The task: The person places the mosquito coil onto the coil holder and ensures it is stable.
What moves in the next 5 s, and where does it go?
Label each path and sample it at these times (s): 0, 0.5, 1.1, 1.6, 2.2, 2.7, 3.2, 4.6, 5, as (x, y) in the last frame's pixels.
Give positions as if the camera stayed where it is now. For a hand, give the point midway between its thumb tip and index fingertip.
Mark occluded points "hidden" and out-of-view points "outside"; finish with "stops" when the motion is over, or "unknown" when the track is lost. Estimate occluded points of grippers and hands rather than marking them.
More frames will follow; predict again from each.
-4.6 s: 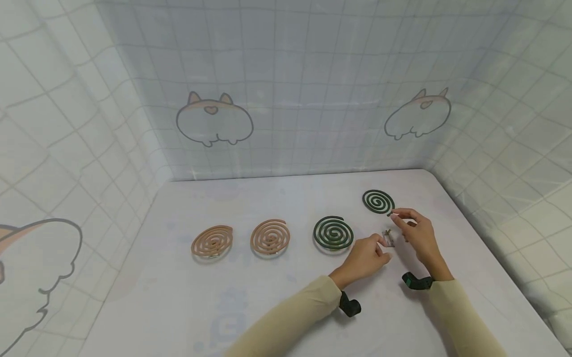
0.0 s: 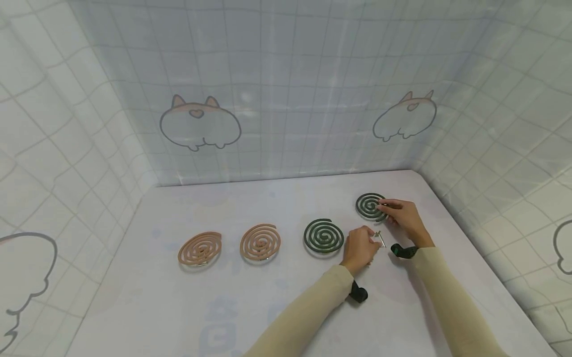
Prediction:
green spiral mosquito coil: (372, 207) (374, 208) (375, 211) (375, 216) (378, 225) (377, 224) (381, 220) (380, 225) (380, 226)
right hand: (373, 206) (376, 207) (378, 211) (378, 217) (382, 225) (380, 220) (385, 217) (381, 226) (380, 227)

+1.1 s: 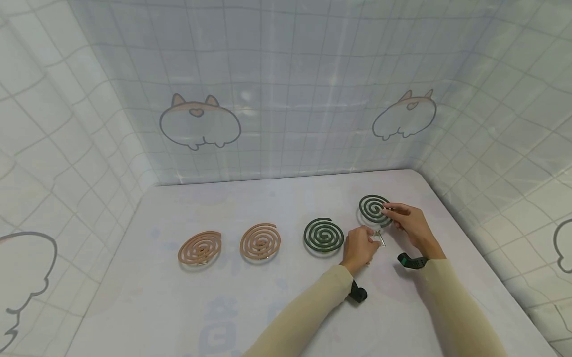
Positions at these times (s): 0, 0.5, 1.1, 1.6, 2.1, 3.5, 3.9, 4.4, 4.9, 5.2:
green spiral mosquito coil: (375, 210) (375, 215) (378, 224) (377, 223) (381, 219) (380, 224) stops
right hand: (378, 210) (378, 216) (382, 224) (380, 219) (385, 216) (380, 225) stops

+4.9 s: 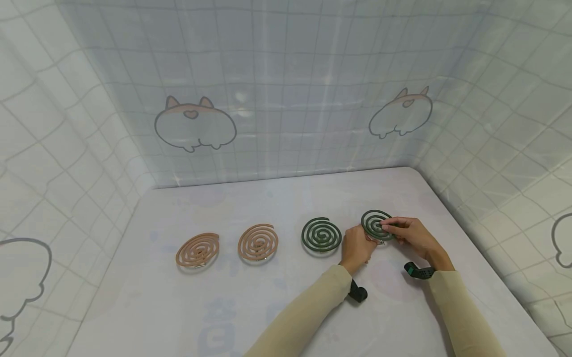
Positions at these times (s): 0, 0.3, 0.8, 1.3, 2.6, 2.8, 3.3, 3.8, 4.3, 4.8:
left hand: (368, 242) (366, 242) (366, 242) (366, 243) (367, 242) (367, 241) (367, 239) (366, 238) (361, 235) (356, 222)

